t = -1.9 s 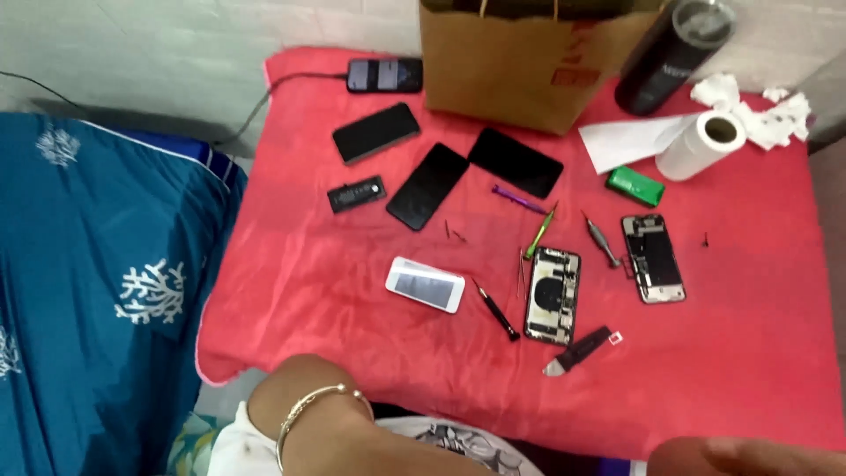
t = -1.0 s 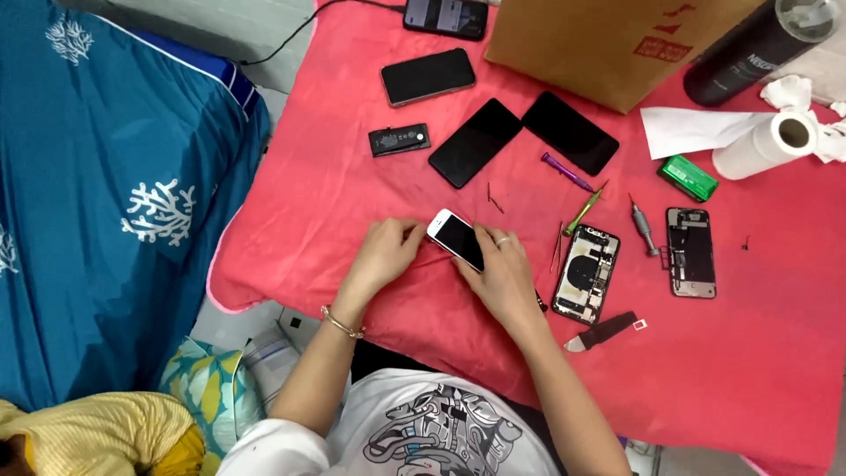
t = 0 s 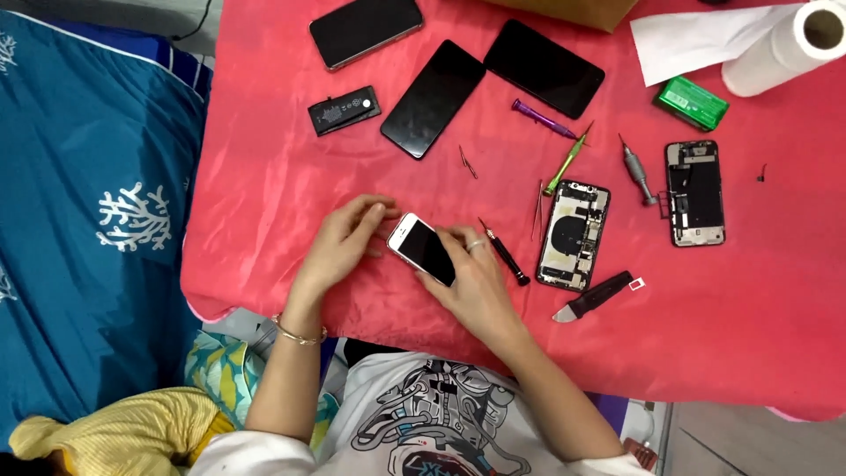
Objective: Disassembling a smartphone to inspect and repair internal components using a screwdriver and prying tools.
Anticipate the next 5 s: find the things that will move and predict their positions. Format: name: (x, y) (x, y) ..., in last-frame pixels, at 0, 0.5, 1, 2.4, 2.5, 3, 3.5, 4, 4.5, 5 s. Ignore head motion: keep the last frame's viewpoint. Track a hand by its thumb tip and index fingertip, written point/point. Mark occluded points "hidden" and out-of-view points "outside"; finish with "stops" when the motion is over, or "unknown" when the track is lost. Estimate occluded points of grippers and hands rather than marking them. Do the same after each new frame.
white smartphone: (426, 251) (435, 242) (426, 358) (420, 273) (423, 277) (442, 316) (453, 301) (437, 320) (429, 336) (434, 370)
left hand: (379, 205)/(394, 203) (459, 261)/(452, 185) (459, 343)/(458, 252) (410, 220)/(435, 179) (409, 221)/(438, 179) (441, 268)/(478, 220) (464, 264)/(487, 212) (478, 290)/(498, 251) (468, 303)/(485, 276) (452, 332)/(456, 292)
right hand: (421, 277)/(437, 231) (451, 286)/(467, 230) (467, 350)/(480, 296) (473, 288)/(493, 248) (475, 294)/(479, 273) (488, 313)/(482, 315) (461, 312)/(466, 311) (475, 321)/(467, 337) (459, 338)/(468, 342) (466, 346)/(478, 347)

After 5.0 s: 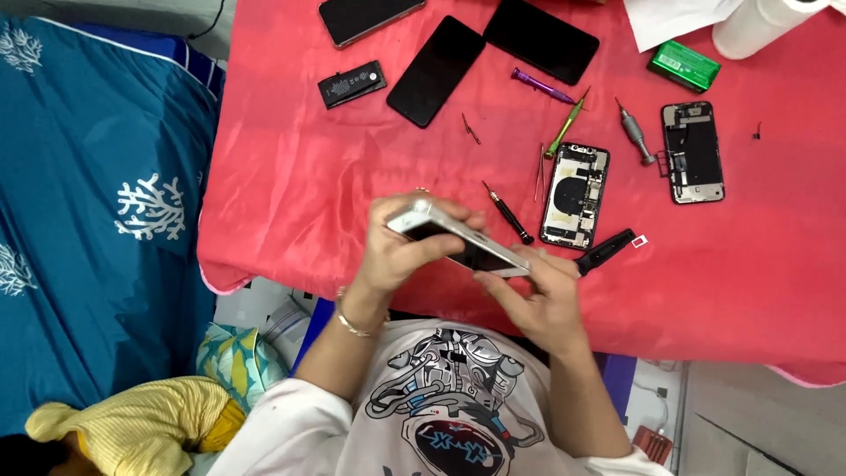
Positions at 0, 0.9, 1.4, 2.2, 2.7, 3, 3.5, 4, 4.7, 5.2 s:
white smartphone: (456, 241) (507, 274) (508, 268) (502, 274) (498, 248) (500, 259) (502, 237) (479, 225) (482, 234) (515, 262)
left hand: (465, 252)/(467, 215) (465, 287)/(482, 266) (486, 275)/(493, 255) (494, 277)/(496, 263) (489, 255)/(491, 244) (485, 266)/(488, 250) (492, 289)/(492, 188) (486, 264)/(487, 180) (461, 250)/(467, 214) (502, 262)/(507, 254)
right hand: (477, 274)/(488, 275) (518, 285)/(521, 266) (501, 278)/(513, 262) (492, 282)/(508, 265) (494, 262)/(506, 251) (515, 270)/(522, 256) (533, 220)/(540, 213) (486, 288)/(508, 231) (530, 257)/(533, 242) (520, 268)/(530, 254)

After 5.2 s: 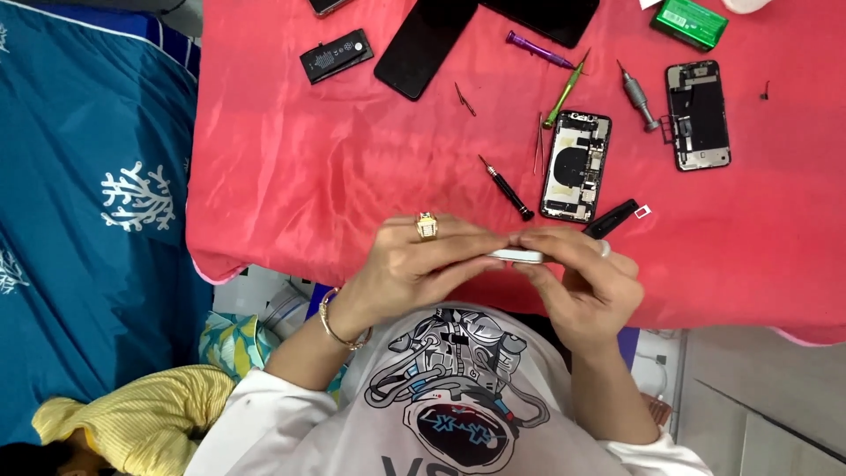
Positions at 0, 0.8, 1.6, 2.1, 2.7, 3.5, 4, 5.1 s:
white smartphone: (509, 255) (515, 252) (515, 243) (527, 264) (484, 218) (495, 198) (478, 210) (461, 260)
left hand: (493, 259)/(498, 249) (482, 258)/(491, 245) (461, 251)/(468, 234) (482, 257)/(487, 245) (455, 213)/(468, 202) (473, 236)/(468, 247) (457, 224)/(461, 251) (448, 252)/(425, 285)
right hand: (515, 260)/(525, 244) (524, 259)/(534, 242) (562, 260)/(553, 239) (533, 279)/(545, 260) (487, 268)/(508, 272) (486, 254)/(498, 283) (501, 247)/(505, 285) (458, 259)/(465, 284)

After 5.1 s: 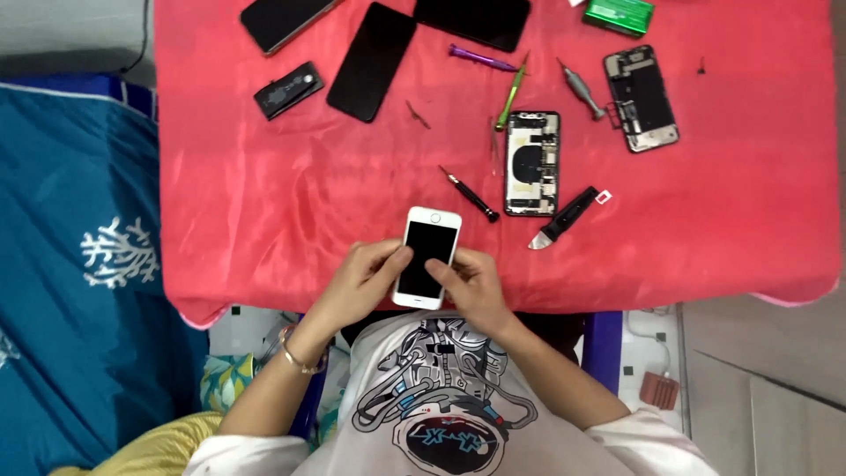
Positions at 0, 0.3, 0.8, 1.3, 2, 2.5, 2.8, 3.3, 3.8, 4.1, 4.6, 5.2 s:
white smartphone: (427, 258) (435, 271) (424, 256) (395, 247) (413, 224) (429, 246) (429, 242) (426, 243) (430, 241) (426, 242) (431, 251) (321, 195)
small silver SIM tray: (603, 197) (603, 197) (603, 197) (603, 197) (545, 218) (482, 240) (478, 235) (470, 234) (467, 243) (466, 244) (468, 250) hidden
left hand: (412, 250)/(396, 285) (408, 268)/(397, 297) (407, 246)/(414, 251) (418, 237)/(418, 226) (405, 184)/(420, 199) (429, 209)/(440, 215) (438, 216)/(444, 212) (448, 219)/(447, 217) (440, 207)/(444, 215) (437, 212)/(443, 216) (442, 216)/(450, 224) (300, 169)/(322, 173)
right hand: (425, 258)/(436, 281) (435, 263)/(448, 280) (459, 253)/(451, 255) (488, 261)/(483, 251) (622, 209)/(627, 200) (492, 250)/(496, 244) (491, 239)/(492, 238) (480, 242)/(478, 240) (476, 247)/(478, 249) (474, 250)/(475, 248) (468, 248)/(474, 240) (436, 145)/(435, 137)

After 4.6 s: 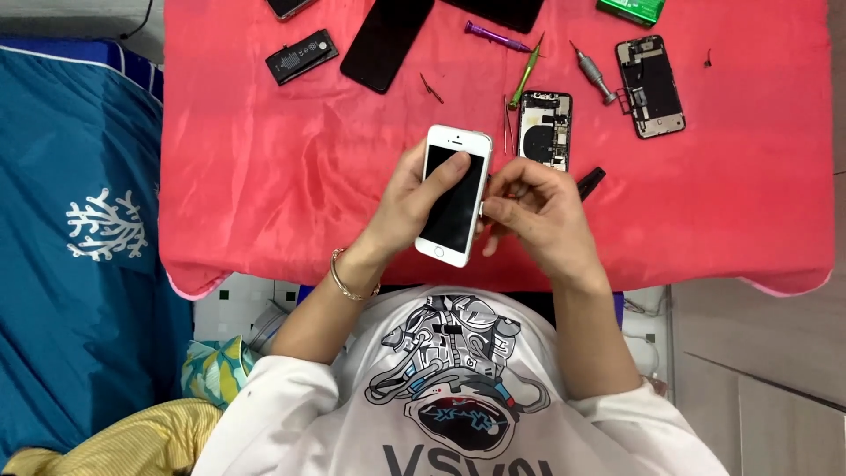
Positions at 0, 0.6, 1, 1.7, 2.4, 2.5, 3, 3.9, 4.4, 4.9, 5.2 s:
white smartphone: (452, 196) (338, 149) (349, 135) (354, 141) (360, 98) stops
left hand: (465, 162)/(471, 173) (319, 121)/(339, 128) (333, 123)/(347, 101) (354, 156)/(334, 117) (338, 162)/(345, 167) (378, 130)/(386, 115) (419, 112)/(428, 113) (403, 85)/(405, 83) (419, 73)/(424, 69) stops
right hand: (484, 203)/(489, 199) (451, 114)/(450, 106) (447, 75)/(442, 66) (468, 96)/(470, 94) (450, 121)/(448, 118) (450, 122)/(442, 119) (443, 147)/(441, 151) (463, 130)/(455, 114) (465, 117)/(460, 103) stops

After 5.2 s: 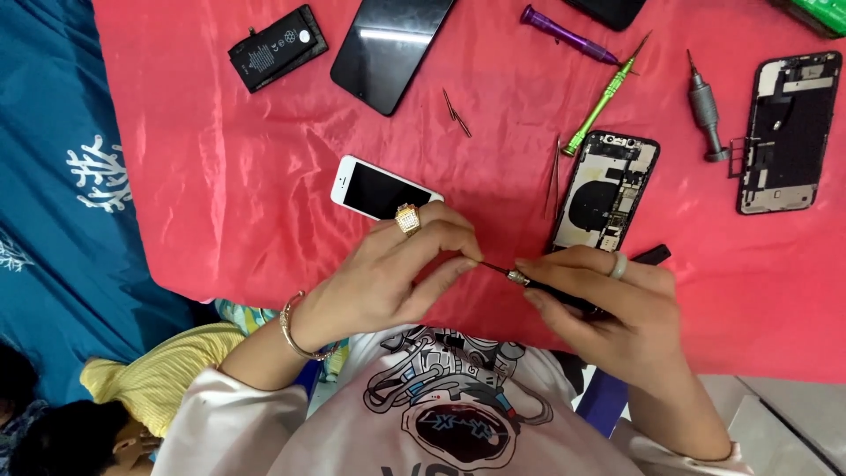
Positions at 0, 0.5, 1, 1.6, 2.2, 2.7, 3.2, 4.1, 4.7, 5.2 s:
white smartphone: (386, 193) (386, 193) (386, 193) (386, 193) (386, 193) (386, 193) (386, 193) (404, 198) (422, 233) (428, 237)
black precision screwdriver: (550, 291) (546, 291) (544, 289) (554, 290) (556, 290) (555, 292) (555, 290) (550, 273) (545, 273) (540, 269)
left hand: (471, 259)/(479, 254) (472, 266)/(477, 255) (476, 261)/(483, 249) (483, 267)/(489, 254) (487, 270)/(495, 257) (491, 272)/(497, 257) (493, 274)/(499, 260) (416, 226)/(434, 175) (441, 264)/(461, 200) (449, 267)/(466, 202)
right hand: (533, 287)/(525, 277) (534, 299)/(530, 269) (537, 293)/(530, 269) (544, 302)/(540, 273) (553, 294)/(539, 272) (544, 307)/(544, 273) (551, 299)/(539, 274) (541, 282)/(535, 261) (533, 277)/(529, 252) (529, 275)/(526, 247)

